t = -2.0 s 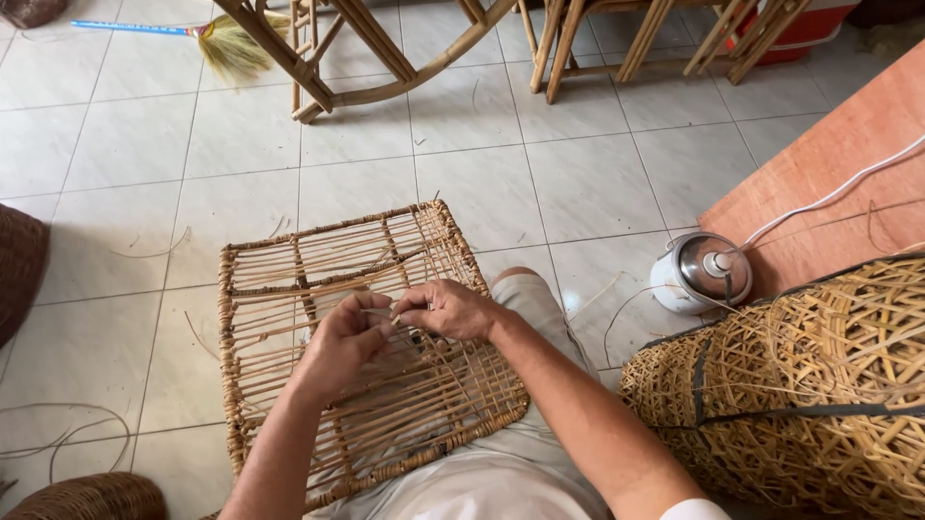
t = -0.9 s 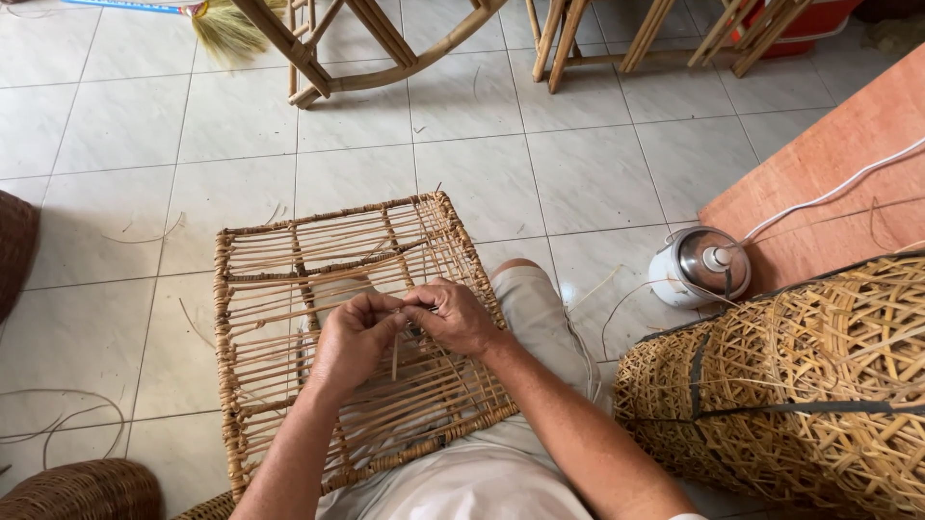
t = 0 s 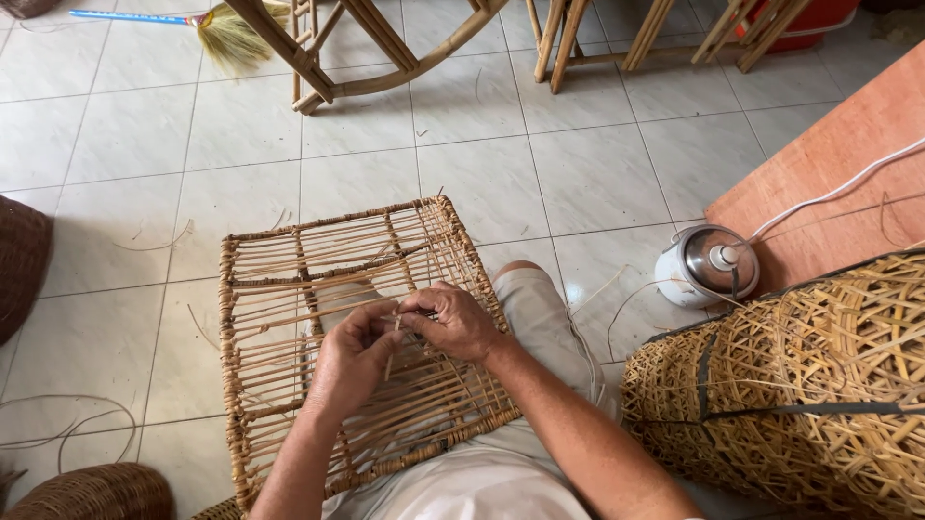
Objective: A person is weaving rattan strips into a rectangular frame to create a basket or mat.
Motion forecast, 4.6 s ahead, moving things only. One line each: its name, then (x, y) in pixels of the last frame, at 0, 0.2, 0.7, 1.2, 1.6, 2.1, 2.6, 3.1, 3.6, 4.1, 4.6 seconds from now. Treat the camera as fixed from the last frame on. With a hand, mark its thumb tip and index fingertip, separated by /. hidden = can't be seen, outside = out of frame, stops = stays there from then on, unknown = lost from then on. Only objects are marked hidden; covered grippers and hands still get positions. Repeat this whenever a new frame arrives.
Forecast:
short rattan strip: (393, 339) (396, 322) (393, 325) (387, 313) (386, 315) (376, 313) (373, 334) (383, 343) (373, 334) (368, 321) (372, 320)
left hand: (400, 338)/(395, 311) (398, 328)/(397, 313) (392, 323)/(392, 321) (383, 314)/(383, 311) (376, 305)/(374, 305) (368, 306)/(366, 306) (372, 329)/(366, 300) (377, 338)/(378, 334) (372, 329)/(371, 323) (366, 319)/(360, 317) (359, 315)/(356, 315)
right hand: (398, 317)/(397, 315) (396, 320)/(395, 318) (392, 323)/(396, 323) (386, 318)/(386, 319) (387, 317)/(389, 322) (374, 324)/(377, 323) (375, 325)/(381, 329) (374, 330)/(385, 339) (370, 328)/(371, 331) (369, 323)/(381, 336) (373, 330)/(381, 335)

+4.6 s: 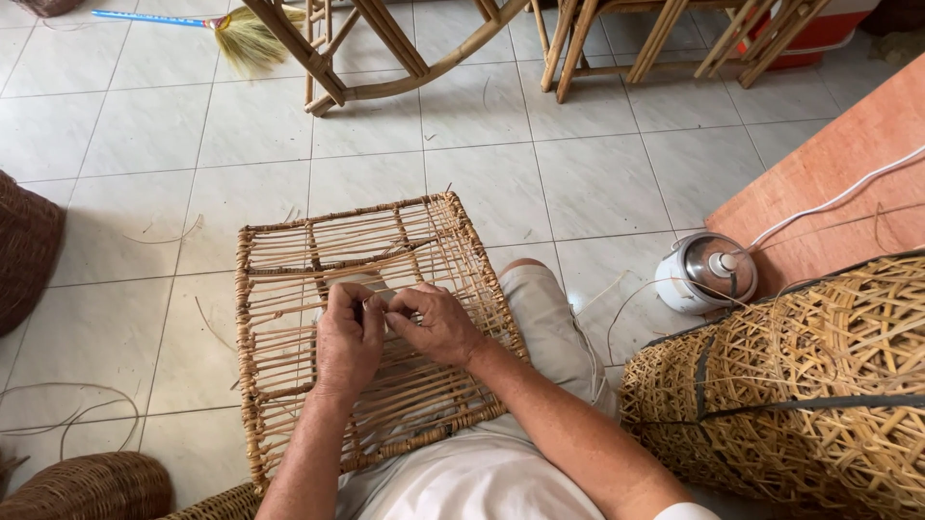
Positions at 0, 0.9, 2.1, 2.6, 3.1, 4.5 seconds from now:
rectangular woven rattan frame: (373, 338) (379, 340) (387, 335) (388, 335) (396, 338) (380, 337)
left hand: (370, 300)/(367, 300) (376, 289)/(362, 271) (395, 304)/(387, 305) (384, 290)/(381, 296) (378, 286)/(376, 293) (362, 332)/(342, 287)
right hand: (384, 314)/(391, 320) (383, 303)/(391, 313) (383, 304)/(386, 314) (386, 291)/(386, 302) (391, 298)/(397, 312) (386, 308)/(377, 299)

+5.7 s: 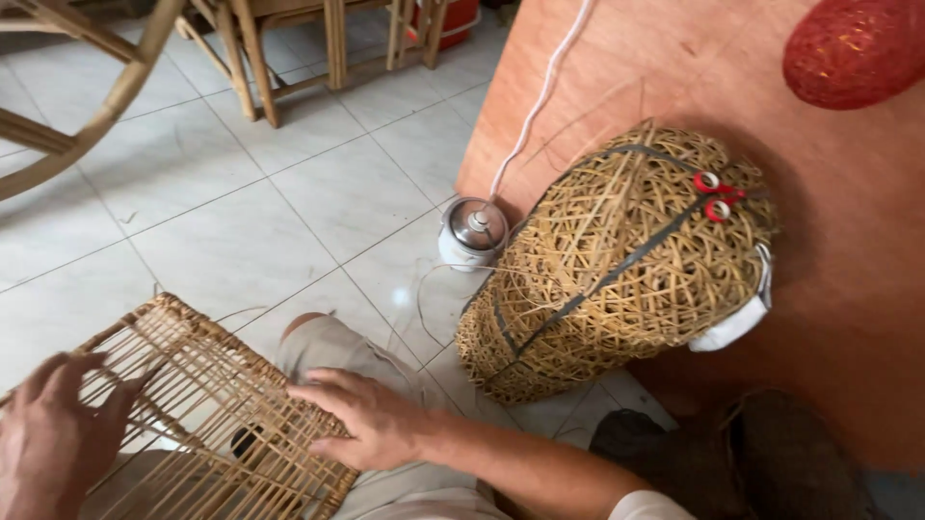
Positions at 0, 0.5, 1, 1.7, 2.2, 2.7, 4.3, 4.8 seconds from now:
rectangular woven rattan frame: (166, 426) outside stops
long thin rattan strip: (607, 238) (607, 238) (601, 239) hidden hidden hidden outside outside
left hand: (141, 378)/(111, 361) (299, 408)/(296, 378) (544, 341)/(547, 315) unknown
right hand: (314, 450)/(293, 391) (551, 335)/(544, 311) (575, 301)/(570, 287) (571, 275)/(586, 247) (573, 275)/(579, 227) (578, 315)/(562, 215) (339, 299)/(339, 322) (278, 288)/(259, 293)

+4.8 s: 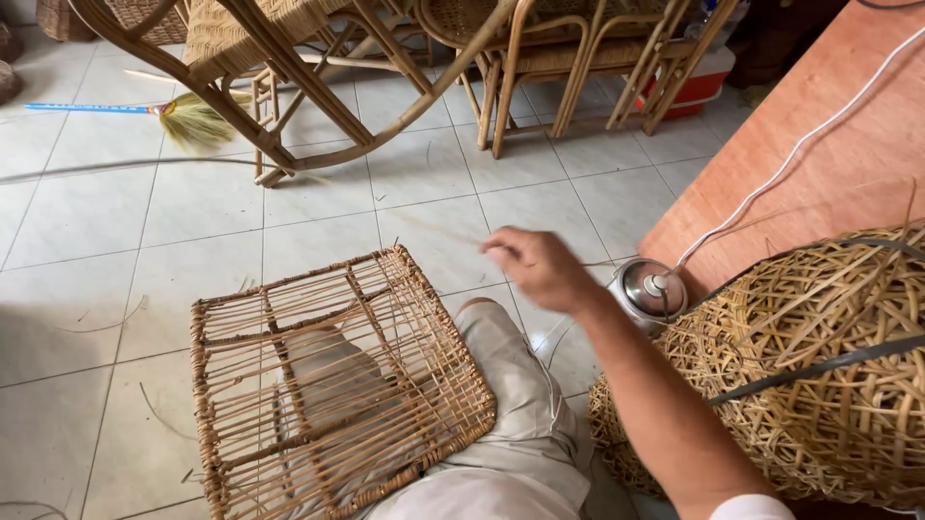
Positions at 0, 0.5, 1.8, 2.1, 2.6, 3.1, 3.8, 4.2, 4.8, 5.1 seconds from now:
short rattan strip: (383, 339) (383, 339) (383, 339) (383, 339) (377, 323) (359, 325) (360, 311) (365, 334) (343, 329) (356, 323)
long thin rattan strip: (289, 170) (418, 331) (408, 385) (408, 384) (408, 311) (360, 331) (355, 319) (350, 341) (336, 337) (356, 330)
left hand: (128, 463)/(115, 388) (404, 398)/(424, 387) (395, 394)/(388, 387) (386, 390)/(379, 384) (356, 292)/(360, 279) (348, 324)/(349, 315) (339, 306)/(339, 300) (330, 322)/(327, 316) (327, 316)/(324, 309) (355, 343)/(356, 342)
right hand: (492, 255)/(477, 255) (437, 224)/(427, 215) (435, 382)/(425, 391) (437, 389)/(436, 403) (429, 307)/(428, 310) (368, 332)/(356, 333) (376, 328)/(371, 321) (372, 337)/(362, 328) (354, 333)/(346, 328) (350, 324)/(347, 321)

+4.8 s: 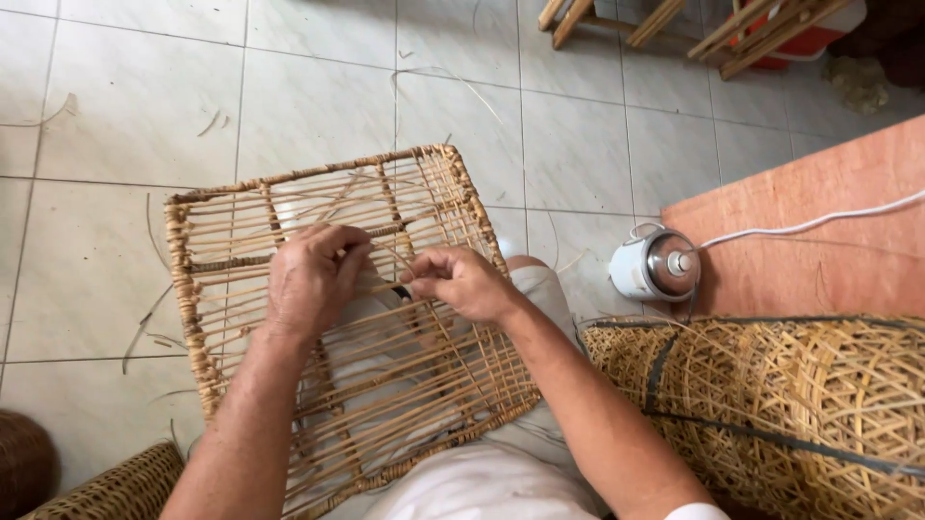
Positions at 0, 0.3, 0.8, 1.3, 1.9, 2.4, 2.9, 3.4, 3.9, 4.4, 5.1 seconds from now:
short rattan strip: (393, 277) (410, 274) (430, 288) (425, 292) (422, 291) (422, 298) (429, 291) (422, 279) stops
long thin rattan strip: (382, 285) (409, 281) (425, 288) (422, 292) (419, 291) (419, 297) (426, 291) (418, 283) (420, 278) stops
left hand: (369, 248)/(368, 239) (398, 289)/(398, 288) (437, 281)/(427, 276) (423, 301)/(422, 289) (421, 303)/(412, 298) (419, 307)/(416, 298) (424, 294)/(423, 289) (420, 283)/(420, 278) (413, 284)/(411, 280) (410, 277)/(409, 280) (417, 280)/(414, 283)
right hand: (409, 289)/(400, 281) (411, 282)/(408, 276) (417, 296)/(412, 291) (431, 286)/(428, 296) (423, 297)/(423, 284) (430, 303)/(429, 297) (434, 288)/(434, 287) (425, 291)/(427, 287) (427, 281)/(419, 277) stops

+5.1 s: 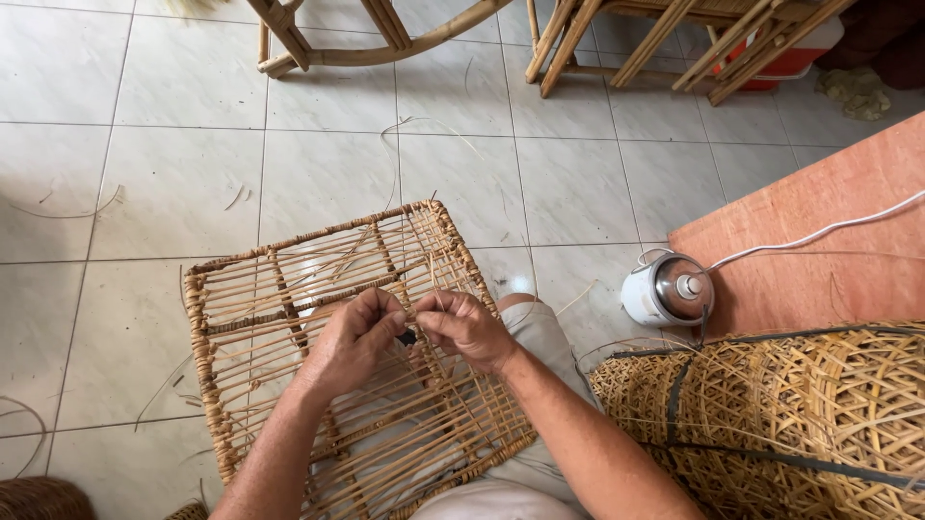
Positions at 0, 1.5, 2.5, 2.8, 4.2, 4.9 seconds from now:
short rattan strip: (410, 313) (408, 332) (407, 314) (427, 328) (425, 312) (433, 319)
long thin rattan strip: (408, 316) (402, 328) (407, 307) (430, 320) (434, 316) (438, 317)
left hand: (404, 321)/(402, 323) (378, 329)/(389, 314) (391, 324)/(396, 300) (421, 332)/(421, 317) (422, 319)/(422, 309) (429, 329)/(421, 321)
right hand: (417, 315)/(411, 313) (425, 340)/(423, 344) (431, 317)/(424, 319) (442, 324)/(436, 326) (453, 321)/(446, 321) (455, 312)/(446, 314)

